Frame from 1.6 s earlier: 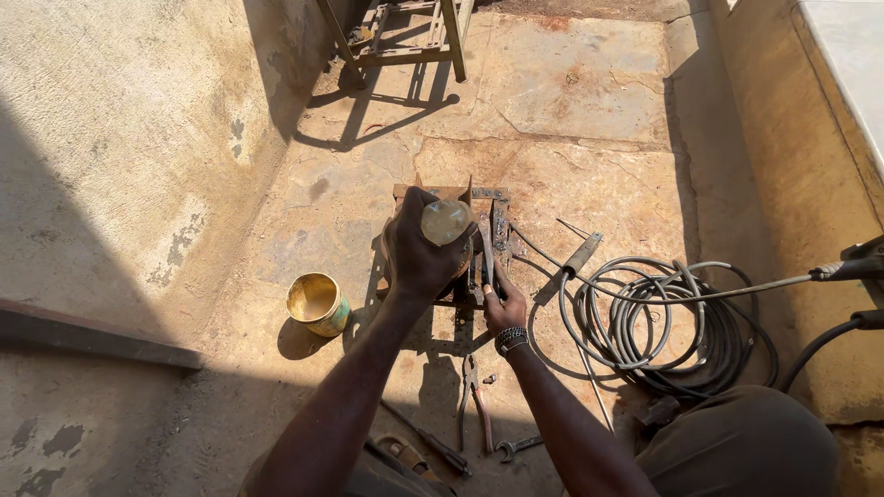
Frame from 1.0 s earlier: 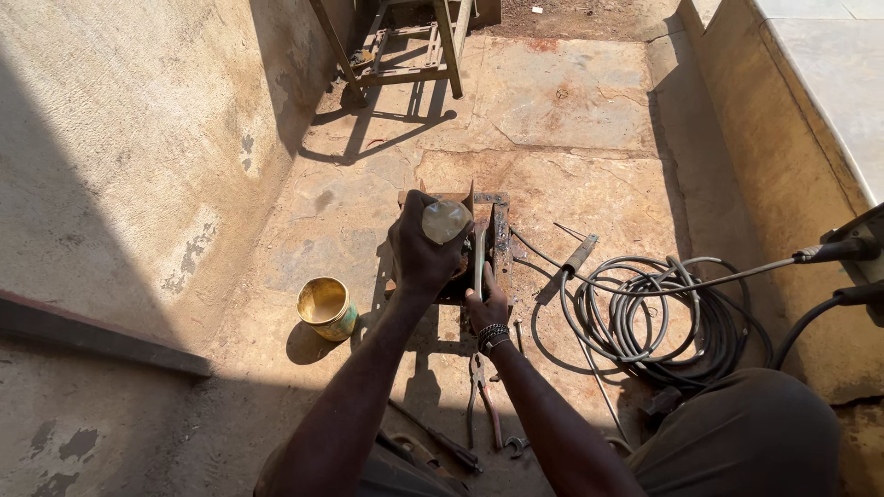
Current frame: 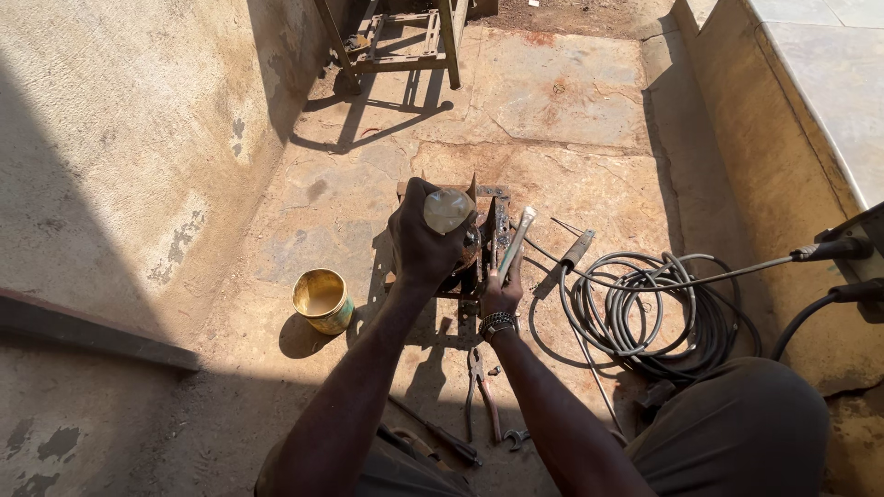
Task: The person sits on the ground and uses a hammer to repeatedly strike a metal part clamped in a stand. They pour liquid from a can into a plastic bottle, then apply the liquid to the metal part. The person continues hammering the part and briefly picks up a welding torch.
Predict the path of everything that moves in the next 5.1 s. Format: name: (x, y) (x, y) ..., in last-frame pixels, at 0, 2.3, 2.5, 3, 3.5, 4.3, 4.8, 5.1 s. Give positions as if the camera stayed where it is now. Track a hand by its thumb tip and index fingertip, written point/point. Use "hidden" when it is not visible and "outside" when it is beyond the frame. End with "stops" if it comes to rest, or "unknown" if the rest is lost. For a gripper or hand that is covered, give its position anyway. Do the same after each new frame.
plastic bottle with green cap: (446, 211) (571, 243) (582, 234) (580, 236) (578, 239) (592, 203) (646, 212) (658, 206)
steel tube tool: (514, 247) (524, 330) stops
dark sunglasses with white arms: hidden hidden (454, 282) (237, 467) (269, 452) stops
rusty flanged metal housing: (467, 248) (467, 248) (467, 248) (467, 248) (467, 248) (467, 248) (437, 231) (437, 236)
left hand: (478, 209)/(439, 199) (599, 437)/(574, 430) (374, 311)/(365, 316) (279, 455)/(267, 460) (433, 485)/(422, 477) (277, 277)/(278, 274) (426, 250)/(431, 265) (420, 260)/(420, 284)
right hand: (504, 254)/(542, 222) (559, 260)/(569, 234) (569, 250)/(579, 239) unknown

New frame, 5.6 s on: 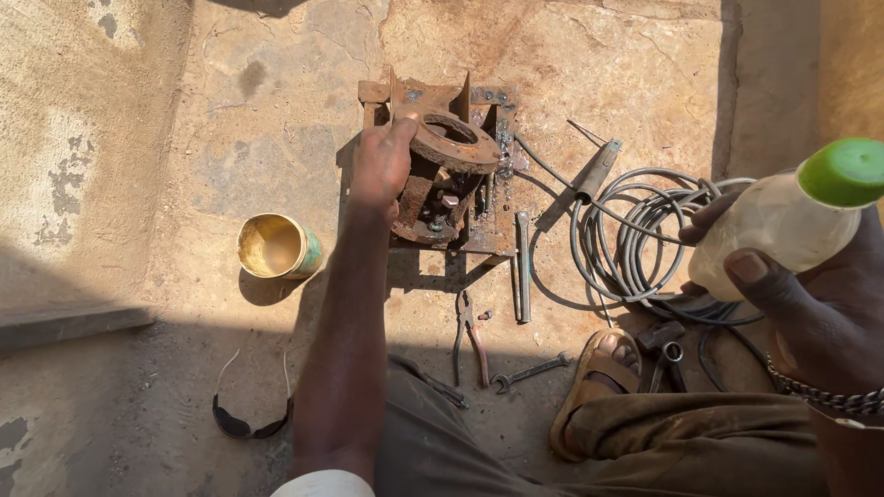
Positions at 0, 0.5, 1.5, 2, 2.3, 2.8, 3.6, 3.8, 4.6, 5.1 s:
plastic bottle with green cap: (780, 224) (775, 227) (713, 237) (847, 263) (838, 252) (782, 224) (658, 184) (610, 162) (558, 166) (492, 278)
rusty flanged metal housing: (442, 173) (448, 168) (455, 172) (409, 184) (414, 194) (430, 167) (428, 158) stops
left hand: (406, 124)/(404, 151) (385, 108)/(386, 133) (468, 99)/(456, 113) (387, 97)/(386, 110) (427, 142)/(405, 126) (410, 122)/(388, 117) (403, 172)/(368, 146) (403, 208)/(363, 177) (377, 196)/(346, 168) (376, 176)/(339, 149)
right hand: (729, 257)/(740, 199) (767, 252)/(749, 201) (671, 268)/(692, 194) (780, 303)/(788, 242) (773, 289)/(759, 241) (735, 258)/(757, 188) (632, 212)/(667, 150) (604, 178)/(618, 133) (576, 170)/(563, 138) (488, 285)/(497, 244)

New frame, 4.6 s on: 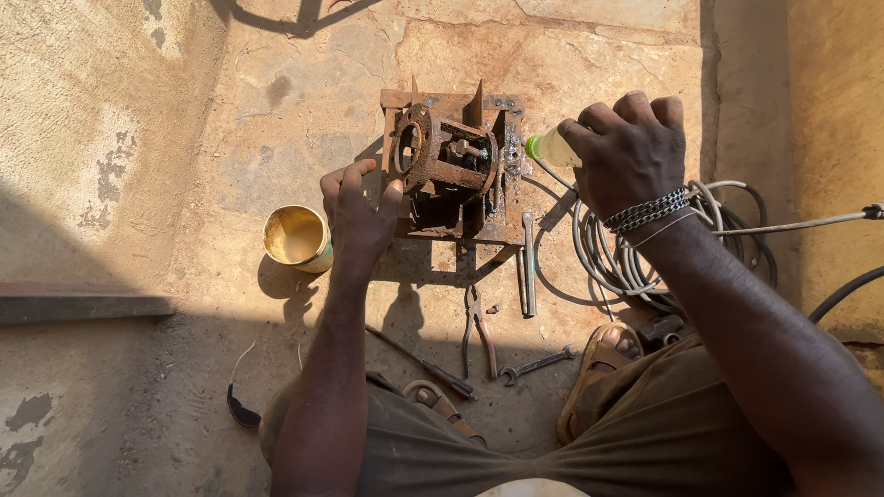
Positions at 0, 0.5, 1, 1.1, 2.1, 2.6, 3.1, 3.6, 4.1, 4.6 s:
plastic bottle with green cap: (564, 148) (501, 265) (418, 308) stops
dark sunglasses with white arms: (247, 405) (247, 405) (247, 405) (247, 405) (226, 387) (679, 423) (746, 489) outside outside (653, 481)
welding electrode holder: (593, 177) (593, 177) (593, 177) (593, 177) (631, 161) (674, 66) (681, 100) (768, 45) (786, 42) (767, 43)
left hand: (397, 187)/(369, 162) (399, 166)/(366, 142) (234, 243)/(196, 221) (190, 287)/(160, 273) (170, 368)/(159, 367) (563, 333)/(619, 287) outside/(736, 483) outside outside/(656, 486) (571, 488)/(580, 448)
right hand: (578, 161)/(566, 131) (496, 278)/(504, 240) (466, 289)/(461, 267) (500, 264)/(498, 248) (600, 175)/(618, 172) (643, 138)/(668, 110) (663, 171)/(679, 138) (725, 118)/(752, 93) (739, 100)/(763, 85) (724, 107)/(746, 82)

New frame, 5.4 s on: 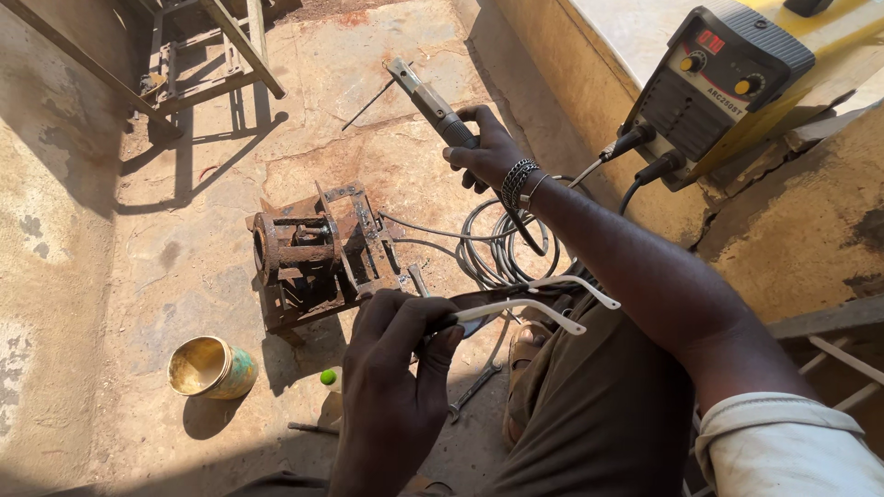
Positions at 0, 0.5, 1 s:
dark sunglasses with white arms: (508, 306) (552, 378) (453, 371)
welding electrode holder: (437, 113) (426, 135) (427, 171)
left hand: (458, 332)/(452, 316) (496, 323)/(492, 303) (406, 438)/(430, 400)
right hand: (446, 155)/(458, 122) (442, 175)/(450, 139) (442, 211)/(449, 175)

